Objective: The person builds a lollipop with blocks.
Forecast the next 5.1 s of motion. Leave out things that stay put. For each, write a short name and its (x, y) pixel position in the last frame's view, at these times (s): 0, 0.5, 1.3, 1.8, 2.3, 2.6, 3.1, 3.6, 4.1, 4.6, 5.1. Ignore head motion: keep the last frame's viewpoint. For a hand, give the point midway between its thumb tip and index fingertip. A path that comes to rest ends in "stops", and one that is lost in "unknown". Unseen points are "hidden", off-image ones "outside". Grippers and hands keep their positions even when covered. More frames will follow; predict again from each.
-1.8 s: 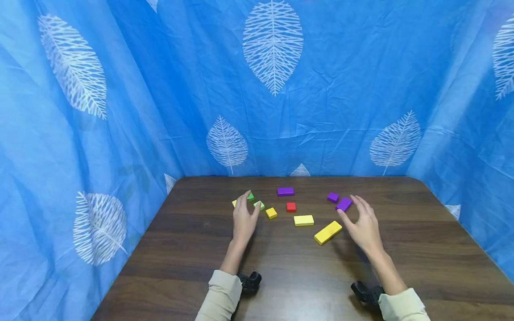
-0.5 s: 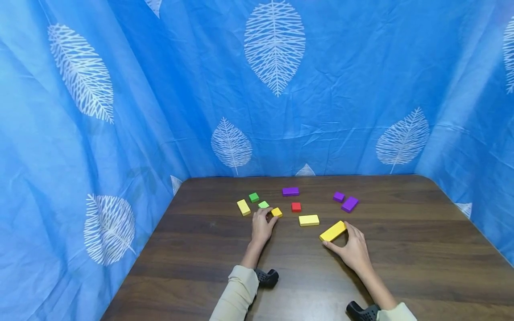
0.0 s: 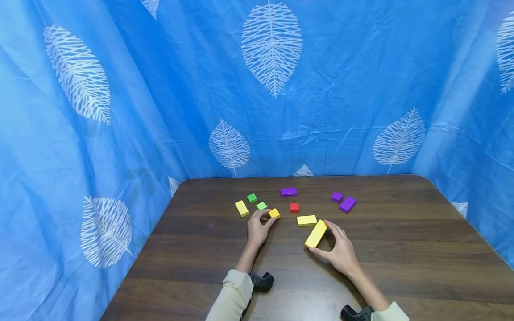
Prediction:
long yellow block: (316, 235) (297, 250) (295, 252) stops
small yellow square block: (275, 214) (278, 219) (280, 221) (282, 222) (286, 224) (289, 226) (292, 230) stops
left hand: (275, 215) (278, 220) (281, 222) (280, 220) (286, 222) (289, 225) (292, 229) (293, 230) (292, 229) (285, 222) (284, 222)
right hand: (320, 236) (300, 250) (298, 252) (301, 249) (298, 257) (297, 257) (297, 256) (297, 255) (298, 248) (295, 244) (295, 245)

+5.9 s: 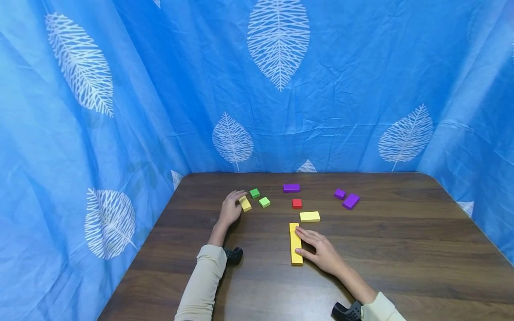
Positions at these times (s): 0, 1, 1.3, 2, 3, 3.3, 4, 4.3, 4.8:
medium yellow rectangular block: (245, 204) (253, 214) (267, 217) (293, 217) stops
left hand: (244, 199) (250, 216) (263, 219) (289, 218) (291, 220) (291, 220) (288, 219) (279, 211) (266, 201)

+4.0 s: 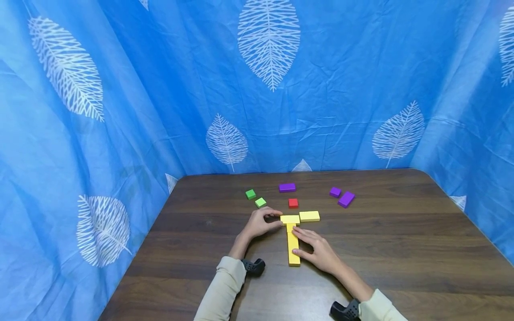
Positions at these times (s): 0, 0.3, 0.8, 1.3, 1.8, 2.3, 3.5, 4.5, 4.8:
light green square block: (260, 202) (260, 202) (261, 202) (269, 204) (280, 209) (281, 210) (294, 212) stops
left hand: (284, 219) (275, 211) (262, 201) (269, 204) (280, 209) (280, 208) (292, 210) stops

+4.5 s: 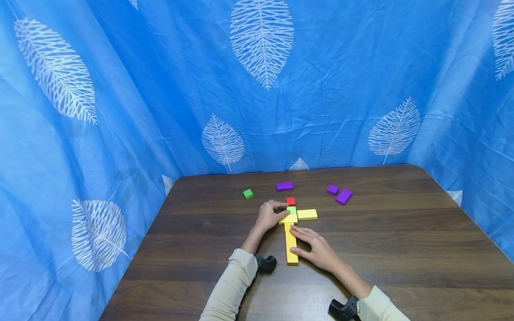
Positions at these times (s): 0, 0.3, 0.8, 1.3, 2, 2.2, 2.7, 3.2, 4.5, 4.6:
dark green square block: (248, 193) (248, 193) (248, 193) (248, 193) (248, 193) (248, 193) (248, 194) (261, 194) (279, 208) (281, 208)
left hand: (291, 209) (287, 209) (286, 211) (286, 212) (261, 192) (249, 188) (247, 192) (261, 194) (280, 206) (281, 207)

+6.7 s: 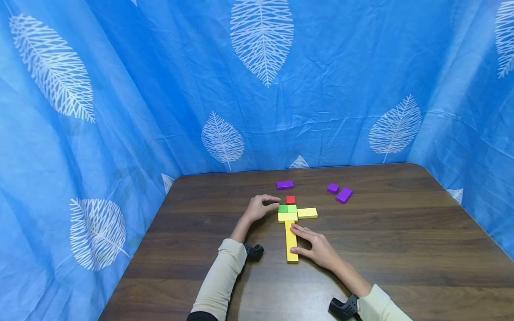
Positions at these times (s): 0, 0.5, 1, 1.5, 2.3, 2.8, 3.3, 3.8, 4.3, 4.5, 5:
purple rectangular block: (285, 185) (285, 185) (285, 185) (285, 184) (284, 185) (280, 189) (279, 190) (274, 197) (271, 202) stops
left hand: (282, 202) (273, 178) (276, 177) (279, 183) (281, 186) (276, 192) (278, 194) (273, 200) (275, 202) stops

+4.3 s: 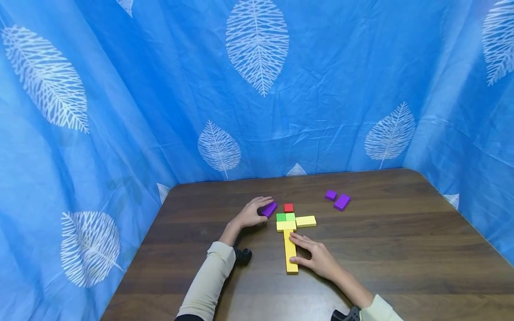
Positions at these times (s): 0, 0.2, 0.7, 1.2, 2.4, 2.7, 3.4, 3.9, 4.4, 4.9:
right hand: (291, 250) (291, 250) (292, 250) (291, 250) (292, 250) (292, 249) (291, 250) (292, 249) (295, 246) (308, 224)

